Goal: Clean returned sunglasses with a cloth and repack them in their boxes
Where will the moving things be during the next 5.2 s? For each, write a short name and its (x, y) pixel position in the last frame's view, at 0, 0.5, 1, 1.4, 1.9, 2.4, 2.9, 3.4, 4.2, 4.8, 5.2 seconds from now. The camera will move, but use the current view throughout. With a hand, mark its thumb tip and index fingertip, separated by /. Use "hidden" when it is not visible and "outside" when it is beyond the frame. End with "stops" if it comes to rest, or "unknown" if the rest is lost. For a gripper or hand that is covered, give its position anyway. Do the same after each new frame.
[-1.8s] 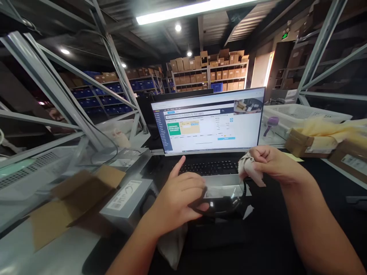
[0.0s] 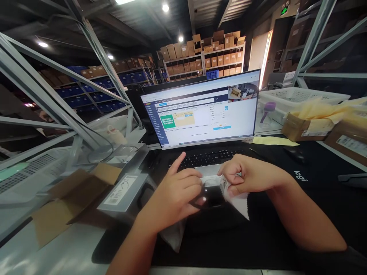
black-framed glasses: (210, 196) (214, 188) (196, 166) (200, 156) (204, 158) (204, 157) (206, 156) (205, 155) (217, 162) (212, 160) (219, 163)
pale cleaning cloth: (236, 197) (235, 183) (248, 135) (197, 174) (210, 169) (211, 166) (210, 167) (207, 169) (222, 153) (217, 156) (228, 159)
left hand: (205, 196)/(199, 201) (208, 187)/(203, 190) (189, 172)/(185, 173) (193, 170)/(192, 166) (207, 177)/(204, 169) (203, 175)/(202, 170) (207, 176)/(203, 172) (205, 174)/(202, 170) (211, 181)/(213, 175) (209, 179)/(209, 173) (208, 185)/(214, 178)
right hand: (225, 203)/(243, 182) (228, 181)/(246, 166) (253, 124)/(268, 137) (198, 168)/(214, 178) (203, 167)/(220, 161) (206, 160)/(223, 158) (208, 160)/(224, 165) (203, 164)/(224, 168) (216, 148)/(232, 155) (211, 153)/(223, 159) (224, 150)/(233, 157)

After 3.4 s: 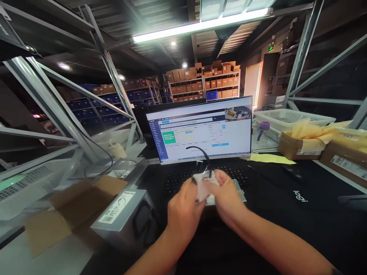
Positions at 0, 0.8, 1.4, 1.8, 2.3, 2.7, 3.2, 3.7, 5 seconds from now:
black-framed glasses: (204, 172) (214, 179) (210, 177) (216, 181) (215, 202) (209, 216) (212, 214) (211, 209) (205, 204)
pale cleaning cloth: (205, 186) (219, 170) (215, 173) (225, 176) (235, 168) (222, 208) (224, 215) (234, 210) (234, 207)
left hand: (203, 192)/(200, 187) (209, 200)/(211, 193) (207, 197)/(207, 190) (206, 203)/(212, 196) (194, 205)/(199, 205) (207, 210)/(202, 214) (222, 236)/(204, 213) (218, 215)/(200, 205) (213, 222)/(202, 189)
right hand: (201, 181)/(221, 186) (213, 165)/(228, 172) (208, 170)/(221, 176) (220, 168)/(230, 175) (234, 180)/(263, 174) (222, 220)/(236, 193) (219, 221)/(234, 195) (220, 217)/(237, 190) (221, 210)/(244, 187)

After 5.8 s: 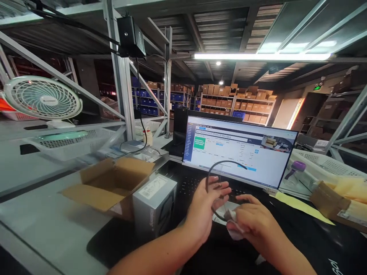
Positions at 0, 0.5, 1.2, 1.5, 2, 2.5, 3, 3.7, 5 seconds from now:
black-framed glasses: (222, 191) (234, 194) (231, 193) (239, 201) (240, 198) (237, 203) (241, 221) (232, 228) (240, 223)
pale cleaning cloth: (233, 223) (246, 209) (235, 209) (253, 205) (252, 206) (262, 193) (261, 212) (245, 231) (270, 239)
left hand: (221, 187)/(216, 179) (237, 215)/(235, 190) (234, 211)/(230, 186) (232, 219)/(238, 190) (230, 214)/(235, 185) (224, 209)/(238, 186) (224, 210)/(242, 195) (238, 223)/(243, 223) (235, 217)/(238, 198)
right hand: (230, 218)/(250, 232) (243, 205)/(263, 223) (230, 212)/(250, 224) (245, 196)/(267, 215) (242, 202)/(264, 219) (257, 189)/(276, 203) (253, 214)/(284, 223) (240, 223)/(268, 229) (265, 243)/(287, 226)

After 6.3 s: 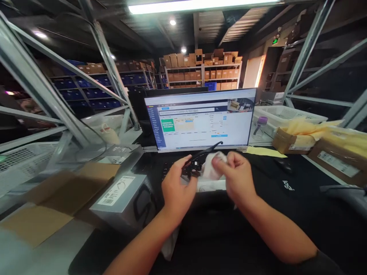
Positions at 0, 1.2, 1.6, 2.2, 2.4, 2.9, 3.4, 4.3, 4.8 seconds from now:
black-framed glasses: (198, 162) (239, 163) (237, 157) (234, 149) (227, 150) (222, 150) (216, 153) (211, 163) (216, 173)
pale cleaning cloth: (213, 166) (272, 187) stops
translucent protective lens film: (238, 203) (238, 203) (225, 202) (203, 200) (201, 199) (185, 187) (182, 188) (178, 196) (183, 188)
left hand: (193, 172)/(190, 158) (228, 177)/(219, 145) (244, 209)/(238, 203) (194, 222)/(200, 222) (193, 210)/(190, 217) (185, 193)/(191, 197) (184, 196)/(193, 196) (178, 197)/(189, 191) (183, 187)/(187, 184)
right hand: (213, 159)/(233, 170) (261, 155)/(255, 156) unknown

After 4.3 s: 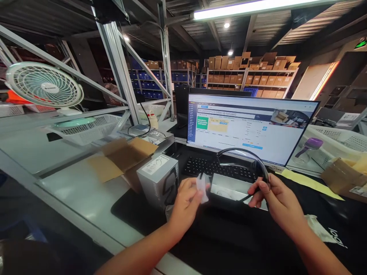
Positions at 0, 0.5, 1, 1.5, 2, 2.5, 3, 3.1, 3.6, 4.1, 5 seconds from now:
black-framed glasses: (241, 170) (247, 181) (241, 183) (261, 169) (278, 171) (294, 236) (284, 250) (278, 247) (272, 240) (276, 244) (259, 211)
gray pouch with blue drawstring: (171, 212) (171, 212) (171, 212) (192, 203) (222, 182) (226, 195) (225, 195) (225, 195) (230, 192) (236, 193) (237, 191)
translucent protective lens film: (202, 189) (211, 184) (235, 193) (258, 174) (279, 177) (291, 239) (280, 254) (275, 250) (274, 242) (276, 244) (263, 219)
left hand: (202, 190)/(211, 189) (212, 181)/(216, 180) (221, 187)/(215, 176) (197, 192)/(202, 191) (218, 204)/(222, 205) (226, 222)/(221, 214) (220, 216)/(224, 219) (219, 216)/(223, 219) (225, 212)/(226, 215) (240, 206)/(235, 215) (233, 206)/(234, 215)
right hand: (260, 181)/(257, 187) (272, 191)/(269, 188) (255, 188)/(253, 187) (283, 173)/(283, 169) (306, 176)/(310, 176) (326, 259)/(331, 263) outside (311, 274)/outside (304, 268)/(300, 264) (307, 267)/(307, 269) (270, 222)/(266, 218)

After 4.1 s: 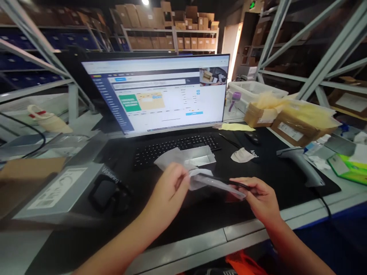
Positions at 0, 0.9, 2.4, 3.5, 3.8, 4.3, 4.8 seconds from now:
black-framed glasses: (221, 185) (204, 170) hidden hidden hidden hidden hidden
gray pouch with blue drawstring: (181, 167) (181, 165) (180, 171) (183, 178) (186, 172) (177, 170) (184, 172)
translucent protective lens film: (220, 186) (207, 176) hidden hidden hidden hidden hidden
left hand: (188, 176)/(186, 185) (179, 180)/(183, 188) (184, 206)/(171, 193) (161, 218)/(155, 229) (159, 181)/(163, 189) (166, 174)/(171, 176) (174, 217)/(182, 208)
right hand: (238, 187)/(239, 188) (212, 174)/(209, 172) (190, 167)/(189, 175) (224, 163)/(224, 162) (228, 142)/(228, 141) (185, 176)/(173, 166) (180, 177)/(177, 155)

